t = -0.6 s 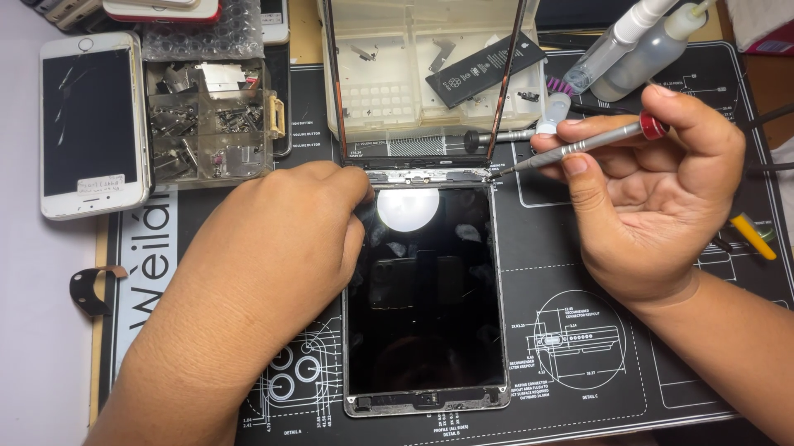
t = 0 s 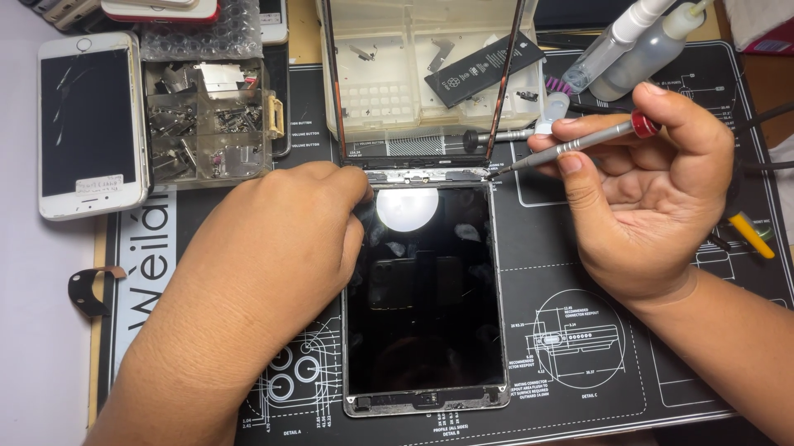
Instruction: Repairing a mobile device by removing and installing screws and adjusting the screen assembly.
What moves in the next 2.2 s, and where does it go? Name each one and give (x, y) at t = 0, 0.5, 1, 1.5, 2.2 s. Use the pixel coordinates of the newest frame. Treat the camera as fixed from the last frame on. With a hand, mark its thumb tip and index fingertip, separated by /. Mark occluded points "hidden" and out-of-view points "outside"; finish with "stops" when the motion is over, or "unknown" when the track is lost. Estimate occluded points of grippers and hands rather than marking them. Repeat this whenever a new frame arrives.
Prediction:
silver precision screwdriver with red cap: (572, 147) (570, 148) (562, 151) (541, 147) (527, 133)
right hand: (568, 154)/(645, 101) (567, 155)/(641, 104) (554, 165)/(620, 106) (528, 162)/(579, 98) (521, 143)/(564, 87)

